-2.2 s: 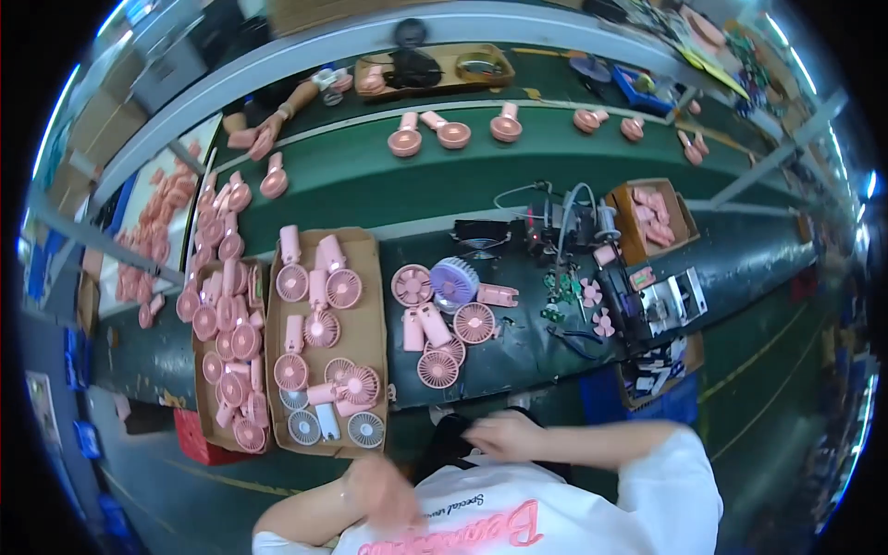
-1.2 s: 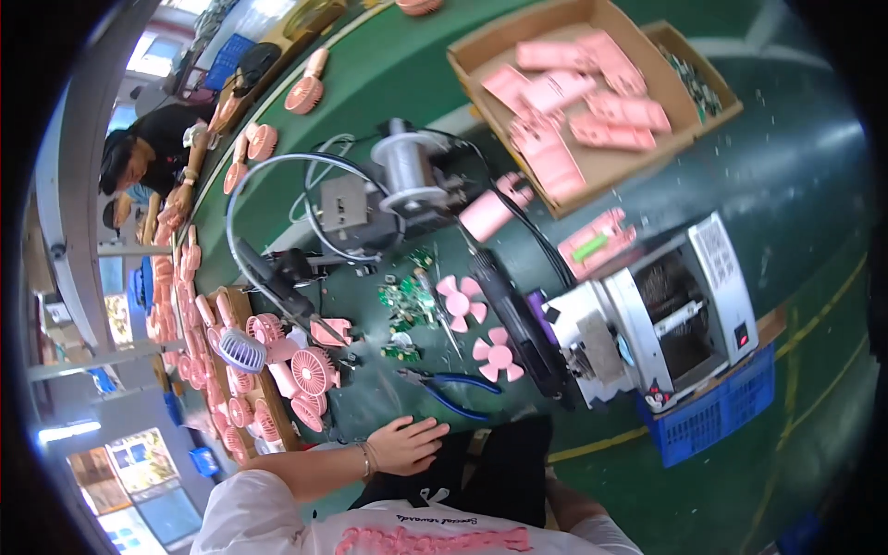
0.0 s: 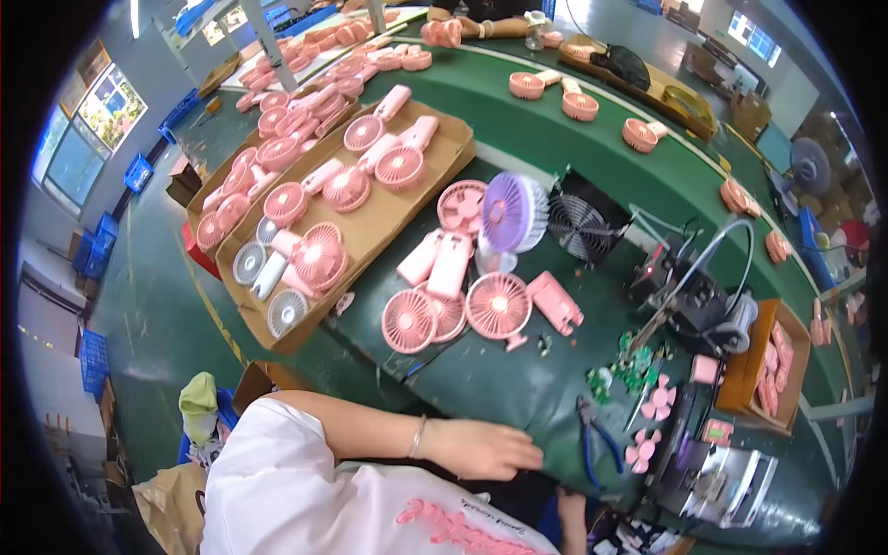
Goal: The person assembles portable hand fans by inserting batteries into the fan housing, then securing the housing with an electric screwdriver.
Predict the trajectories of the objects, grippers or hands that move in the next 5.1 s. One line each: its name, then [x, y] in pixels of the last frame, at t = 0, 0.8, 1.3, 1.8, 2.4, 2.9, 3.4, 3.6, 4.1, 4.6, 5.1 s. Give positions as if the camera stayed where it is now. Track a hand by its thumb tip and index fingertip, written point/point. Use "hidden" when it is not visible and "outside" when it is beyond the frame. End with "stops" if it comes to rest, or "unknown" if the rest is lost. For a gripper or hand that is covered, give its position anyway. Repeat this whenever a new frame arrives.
pink hand fan: [400, 165] [400, 165] [359, 147] [428, 431] [457, 326] [543, 152] [489, 131] [421, 195] [547, 402] [528, 395] [531, 408]
black electric screwdriver: [672, 437] [672, 437] [670, 427] [673, 509] [658, 503] [607, 546] [593, 538] [613, 527] [641, 489] [646, 528] outside
purple desk fan: [512, 212] [512, 212] [512, 212] [512, 212] [512, 212] [509, 214] [496, 204] [489, 210] stops
left hand: [502, 475]/[517, 464] [384, 163]/[379, 187] [351, 140]/[334, 136] [399, 409]/[442, 389] [455, 403]/[461, 365] [510, 224]/[517, 179] [509, 194]/[483, 161] [470, 272]/[464, 236] [514, 466]/[543, 432] [512, 455]/[533, 433] [518, 481]/[539, 463]
right hand: [555, 485]/[565, 474] [667, 506]/[646, 485] [655, 474]/[646, 450] [744, 536]/[732, 513] [736, 519]/[720, 496] outside/[607, 551] outside/[559, 511] outside/[577, 490] [662, 524]/[649, 449] outside/[688, 491] outside

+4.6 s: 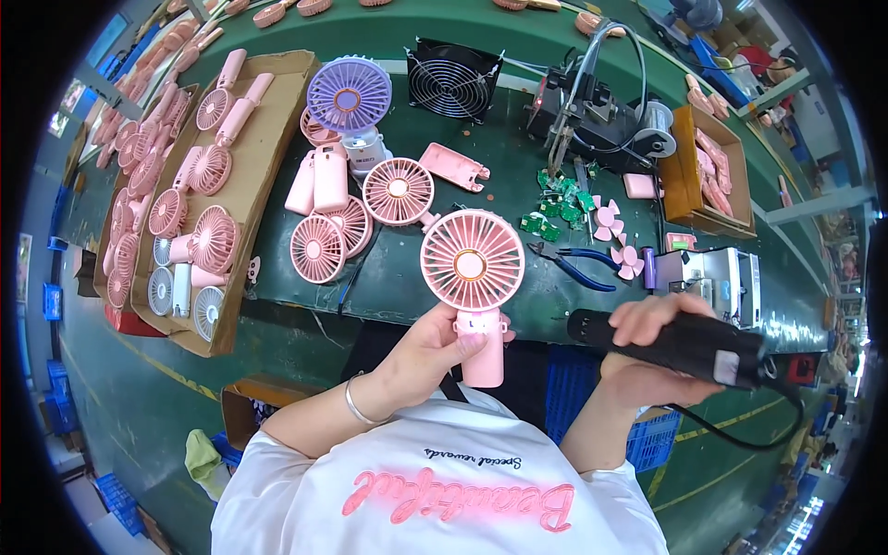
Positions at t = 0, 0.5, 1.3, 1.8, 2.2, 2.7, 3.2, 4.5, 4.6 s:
pink hand fan: [472, 262] [482, 277] [506, 292] [480, 288] [476, 292] [473, 270] [473, 263] [470, 292] [470, 291]
black electric screwdriver: [669, 344] [635, 418] [628, 419] [643, 406] [653, 405] [673, 274] [636, 272] stops
pink handle cover: [481, 351] hidden hidden hidden hidden hidden [506, 337] hidden hidden
left hand: [484, 332]/[497, 302] [505, 357]/[518, 331] [512, 370]/[520, 360] [511, 374]/[520, 351] [510, 373]/[518, 348] [477, 334]/[512, 309] [488, 313]/[497, 276] [481, 324]/[483, 304] [479, 322]/[482, 304]
right hand: [728, 390]/[689, 294] [705, 465]/[711, 394] [684, 463]/[666, 412] [683, 473]/[675, 397] [680, 456]/[662, 400] [672, 268]/[688, 255] [630, 288]/[610, 280] [479, 359]/[501, 329] [483, 359]/[502, 327]

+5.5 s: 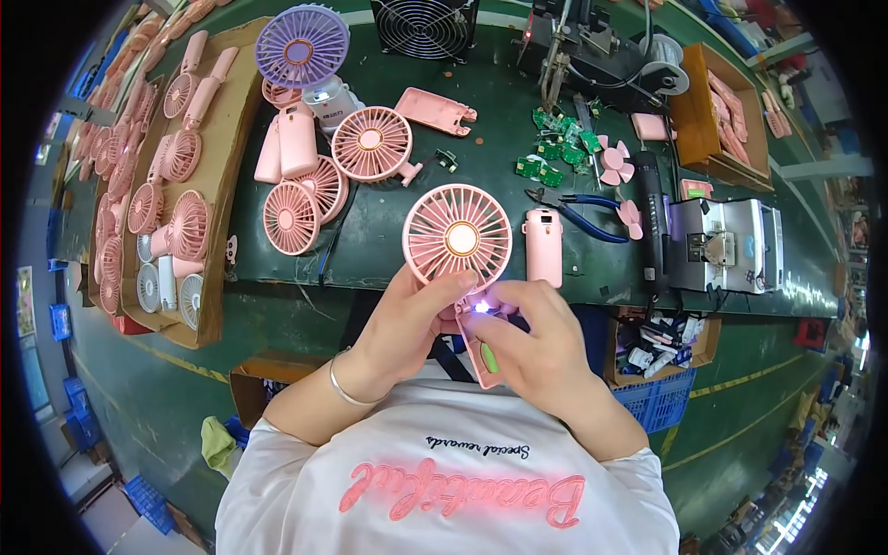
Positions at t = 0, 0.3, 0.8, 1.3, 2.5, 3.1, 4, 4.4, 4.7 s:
pink hand fan: [458, 239] [441, 231] [409, 225] [413, 235] [441, 243] [431, 233] [462, 281] [480, 281] [489, 269]
pink handle housing with green battery: [486, 352] [487, 332] [500, 301] [514, 265] hidden hidden [523, 283] [537, 285] [537, 277]
small green circuit board: [484, 305] [527, 289] [512, 284] [521, 295] [513, 262] [502, 231] [507, 238] [526, 241] [535, 229]
left hand: [462, 272]/[474, 251] [452, 261]/[476, 249] [435, 265]/[458, 215] [409, 257]/[445, 257] [435, 273]/[462, 304] [473, 254]/[447, 214] [472, 254]/[471, 243] [489, 254]/[488, 243] [495, 233]/[489, 221]
right hand: [497, 335]/[483, 317] [517, 306]/[525, 280] [487, 291]/[495, 257] [484, 297]/[490, 278] [476, 270]/[474, 256] [467, 232]/[467, 223] [512, 244]/[508, 217] [516, 267]/[522, 223] [528, 250]/[532, 212]

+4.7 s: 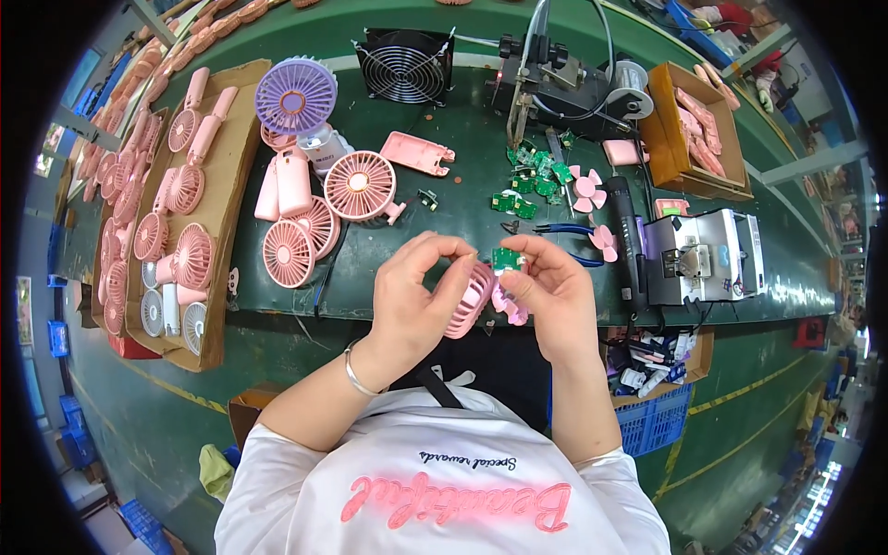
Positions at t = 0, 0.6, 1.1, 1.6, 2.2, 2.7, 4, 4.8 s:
pink hand fan: [466, 298] [461, 293] [472, 304] [476, 330] [487, 303] [486, 253] [484, 218] [484, 219]
pink handle housing with green battery: [512, 304] [512, 300] [517, 296] [524, 289] [535, 281] [532, 240] [530, 213] [528, 215]
small green circuit board: [508, 259] [512, 254] [517, 252] [525, 252] [526, 229] [525, 198] [522, 175] [522, 174]
left hand: [470, 266]/[464, 255] [486, 284]/[472, 272] [479, 267]/[480, 258] [485, 259]/[491, 257] [502, 233]/[503, 233] [506, 194]/[510, 199] [502, 167]/[505, 171] [501, 167]/[506, 170]
right hand: [502, 279]/[505, 244] [507, 272]/[509, 238] [510, 274]/[514, 238] [515, 272]/[526, 233] [524, 247]/[529, 216] [524, 216]/[527, 189] [520, 190]/[527, 162] [519, 191]/[526, 164]

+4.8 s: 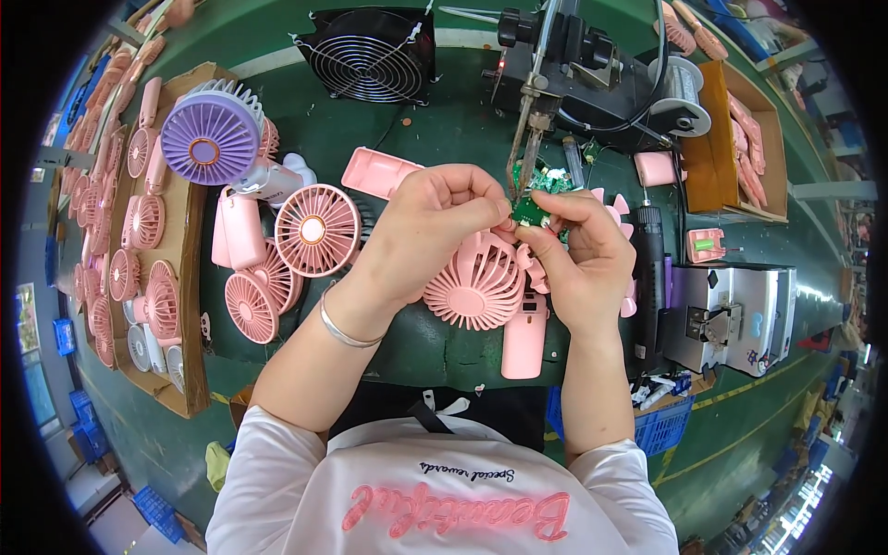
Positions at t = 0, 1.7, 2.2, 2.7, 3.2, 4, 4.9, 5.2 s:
pink hand fan: [475, 282] [437, 342] [370, 360] [568, 394] [531, 341] [474, 338] [409, 332] [415, 328]
pink handle housing with green battery: [534, 269] [495, 350] [461, 457] [439, 447] [441, 420] [435, 442] [420, 444] [423, 442]
small green circuit board: [530, 211] [506, 314] [453, 433] [454, 417] [511, 431] [502, 435] [435, 441] [446, 432]
left hand: [500, 207]/[507, 210] [471, 361]/[468, 301] [384, 398]/[385, 403] [360, 417]/[463, 358] [453, 407]/[480, 390] [450, 406]/[474, 409] [407, 408]/[461, 383] [415, 386]/[457, 379]
right hand: [524, 232]/[536, 199] [510, 329]/[513, 297] [466, 430]/[452, 357] [536, 450]/[508, 383] [558, 396]/[521, 351] [512, 382]/[484, 369] [460, 440]/[441, 429] [464, 419]/[441, 409]

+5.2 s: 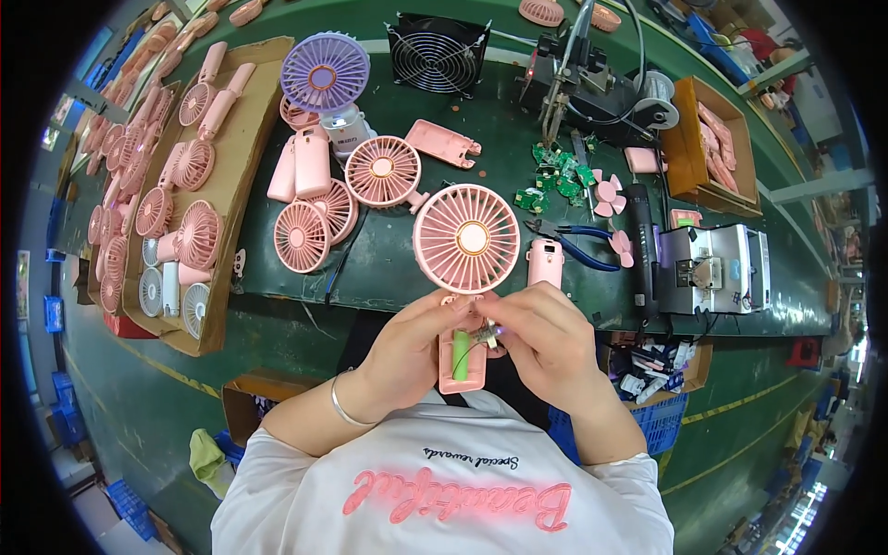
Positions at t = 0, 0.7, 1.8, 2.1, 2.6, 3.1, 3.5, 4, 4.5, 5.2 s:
pink hand fan: [466, 239] [465, 240] [410, 200] [396, 194] [402, 203] [408, 208] [450, 213] [435, 225] [441, 237] [463, 255]
black electric screwdriver: [642, 253] [642, 253] [642, 253] [642, 253] [642, 253] [642, 253] [642, 253] [711, 313] [662, 299] [638, 458]
pink handle cover: [544, 265] [544, 265] [541, 274] [528, 278] [450, 284] [452, 296] [472, 316] hidden hidden hidden
pink handle housing with green battery: [462, 355] [467, 358] [440, 303] [442, 286] hidden hidden hidden hidden hidden hidden
small green circuit board: [488, 334] hidden [434, 278] [434, 264] hidden hidden hidden hidden hidden hidden
left hand: [461, 293]/[494, 294] [457, 293]/[494, 297] [433, 260]/[460, 243] [429, 249]/[448, 228] [455, 268]/[453, 232] [457, 280]/[459, 235] [482, 302]/[494, 250] [475, 327]/[489, 274] [482, 312]/[496, 295] [508, 323]/[514, 307]
right hand: [501, 328]/[488, 301] [500, 326]/[476, 299] [531, 296]/[558, 260] [524, 306]/[548, 268] [458, 314]/[471, 269] [611, 315]/[587, 302] [652, 315]/[629, 290] [777, 379]/[770, 332] [715, 350]/[609, 264] [573, 471]/[588, 446]

